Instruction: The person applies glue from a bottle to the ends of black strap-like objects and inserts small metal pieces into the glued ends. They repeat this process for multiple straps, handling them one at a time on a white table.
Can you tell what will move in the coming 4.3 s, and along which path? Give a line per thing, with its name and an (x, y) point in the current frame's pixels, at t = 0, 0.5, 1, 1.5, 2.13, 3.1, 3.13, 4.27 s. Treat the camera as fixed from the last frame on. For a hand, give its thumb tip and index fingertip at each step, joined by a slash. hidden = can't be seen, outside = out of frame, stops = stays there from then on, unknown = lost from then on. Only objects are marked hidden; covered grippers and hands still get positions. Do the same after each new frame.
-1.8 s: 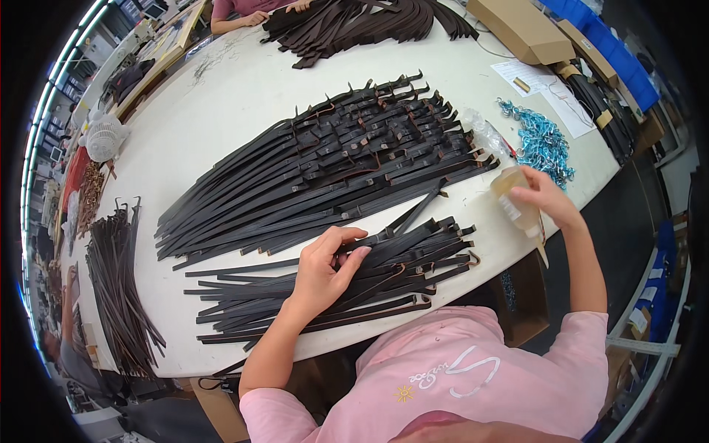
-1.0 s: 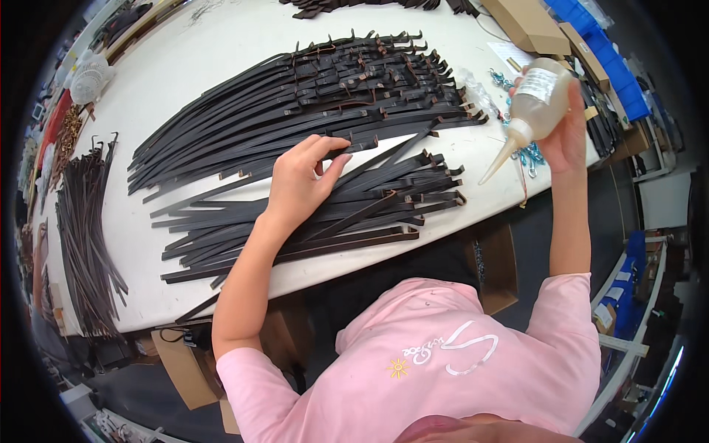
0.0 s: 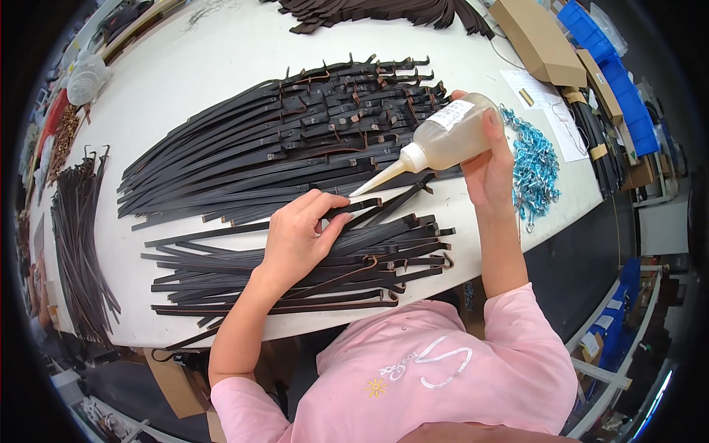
translucent glue bottle with nozzle: (451, 136) (464, 167) (468, 187) (466, 206) (457, 214) (452, 215) stops
black strap with metal buckle: (260, 226) (264, 232) (269, 242) (271, 253) (277, 247) stops
right hand: (495, 111)/(458, 96) (502, 148)/(480, 113) (508, 178)/(495, 138) (506, 215)/(504, 164) (497, 236)/(501, 177) (491, 240)/(499, 179) (490, 241)/(499, 179) (487, 251)/(499, 181)

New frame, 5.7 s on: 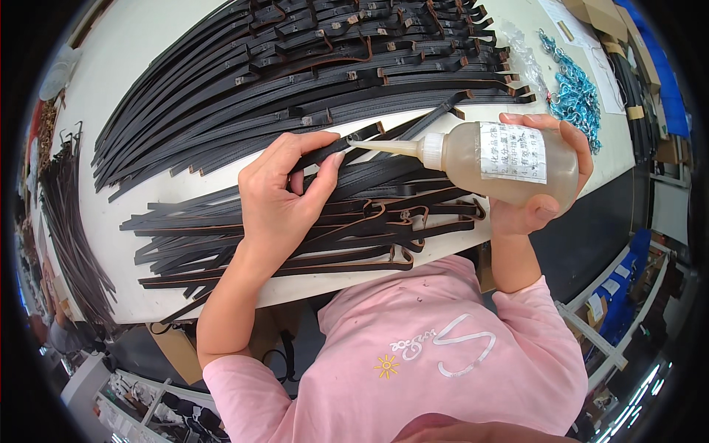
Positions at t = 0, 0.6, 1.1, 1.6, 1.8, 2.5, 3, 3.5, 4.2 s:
translucent glue bottle with nozzle: (503, 162) (528, 137) (505, 164) (503, 164) (501, 161) (505, 158) (566, 117) (509, 132) (515, 128)
black strap with metal buckle: (254, 192) (252, 191) (252, 192) (253, 189) (253, 189) (253, 191) (239, 191) (237, 191) (152, 131)
left hand: (330, 157)/(332, 138) (330, 157)/(330, 136) (332, 158)/(332, 138) (332, 160)/(332, 143) (332, 159)/(333, 140) (331, 158)/(332, 139) (331, 149)/(325, 133) (331, 151)/(328, 135) (186, 109)/(188, 93)
right hand: (553, 207)/(564, 112) (600, 147)/(559, 89) (559, 223)/(563, 120) (553, 216)/(566, 117) (553, 212)/(562, 113) (563, 187)/(550, 99) (572, 94)/(528, 67) (584, 129)/(536, 75) (584, 128)/(542, 80)

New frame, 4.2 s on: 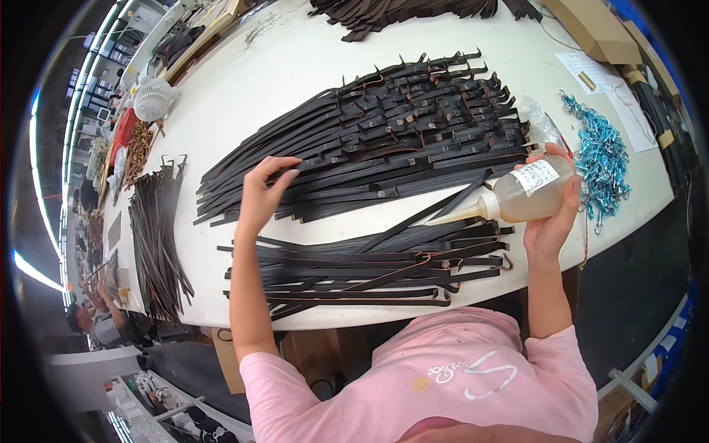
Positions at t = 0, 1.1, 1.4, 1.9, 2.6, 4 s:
translucent glue bottle with nozzle: (528, 190) (604, 199) (637, 218) (576, 196) (601, 176) (458, 189)
black strap with metal buckle: hidden hidden hidden (356, 261) (242, 234) (319, 242)
left hand: (292, 173)/(294, 162) (435, 436)/(474, 432) (358, 315)/(368, 298) (403, 254)/(403, 243) (213, 161)/(228, 119) (418, 240)/(417, 222)
right hand: (580, 176)/(549, 145) (646, 206)/(628, 171) (668, 228)/(662, 198) (619, 187)/(599, 158) (632, 172)/(605, 150) (469, 153)/(422, 187)

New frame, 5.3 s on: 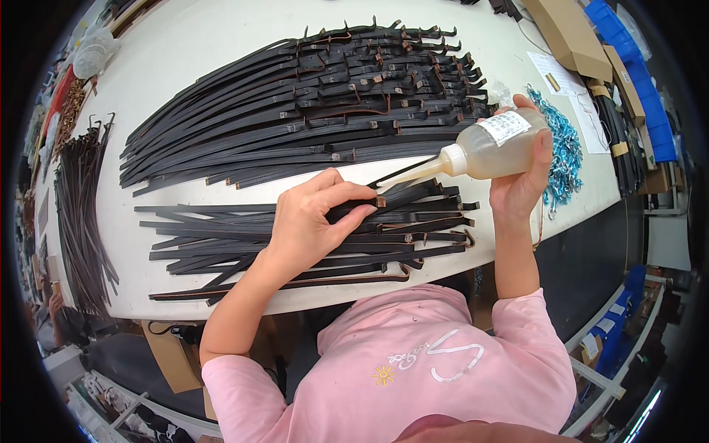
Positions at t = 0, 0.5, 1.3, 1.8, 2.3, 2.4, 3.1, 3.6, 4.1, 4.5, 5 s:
translucent glue bottle with nozzle: (497, 145) (494, 158) (487, 163) (483, 163) (485, 162) (485, 162) (483, 161) (481, 161) (534, 158) (491, 148) (485, 160)
black strap with metal buckle: (257, 207) (260, 203) (264, 206) (266, 206) (266, 207) (266, 207) (266, 206) (266, 206) (264, 206) (245, 199) (260, 199)
right hand: (546, 129)/(516, 98) (546, 145)/(515, 111) (532, 148)/(514, 119) (528, 149)/(510, 118) (532, 145)/(512, 117) unknown

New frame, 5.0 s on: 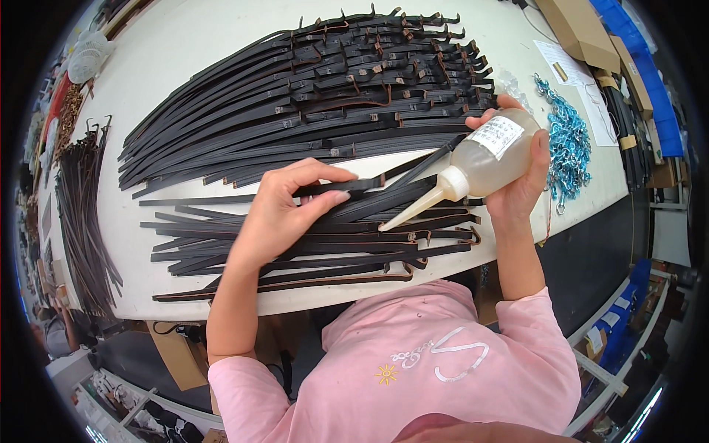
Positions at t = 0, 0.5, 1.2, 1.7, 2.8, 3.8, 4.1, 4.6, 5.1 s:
translucent glue bottle with nozzle: (492, 154) (516, 166) (497, 175) (494, 176) (492, 178) (489, 176) (544, 144) (503, 148) (491, 145)
black strap with metal buckle: (257, 198) (275, 201) (275, 202) (275, 202) (277, 202) (277, 201) (277, 199) (161, 148) (207, 158)
left hand: (340, 201)/(348, 181) (359, 191)/(364, 173) (357, 191)/(361, 172) (355, 190)/(360, 168) (355, 190)/(359, 169) (354, 189)/(358, 169) (354, 187)/(358, 167) (215, 120)/(222, 99) (264, 151)/(271, 132)
right hand: (546, 129)/(500, 97) (578, 176)/(549, 116) (547, 203)/(541, 126) (544, 209)/(541, 127) (541, 208)/(542, 130) (541, 198)/(533, 126) (546, 113)/(507, 100) (545, 118)/(503, 102) (537, 115)/(495, 101)

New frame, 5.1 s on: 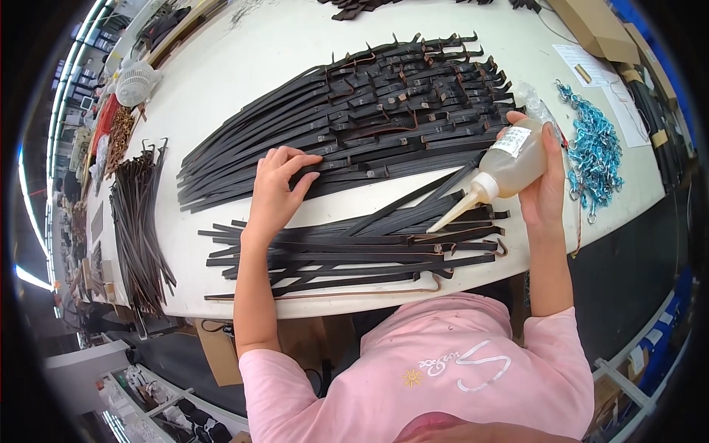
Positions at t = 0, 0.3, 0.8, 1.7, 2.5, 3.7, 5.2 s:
translucent glue bottle with nozzle: (511, 159) (514, 158) (511, 156) (506, 155) (519, 148) (535, 158) (547, 175)
black strap with brown edge and hooked end: (321, 295) (321, 295) (321, 295) (321, 295) (270, 257) (317, 280) (322, 283)
left hand: (310, 175)/(316, 158) (301, 187)/(302, 170) (293, 178)/(295, 170) (293, 175)/(286, 161) (316, 239)/(327, 219) (409, 277)/(410, 276) (409, 277)/(423, 271)
right hand: (549, 124)/(512, 115) (551, 124)/(514, 113) (546, 122)/(510, 114) (540, 121)/(507, 113) (559, 118)/(523, 105) (568, 130)/(534, 119) (583, 146)/(545, 132)

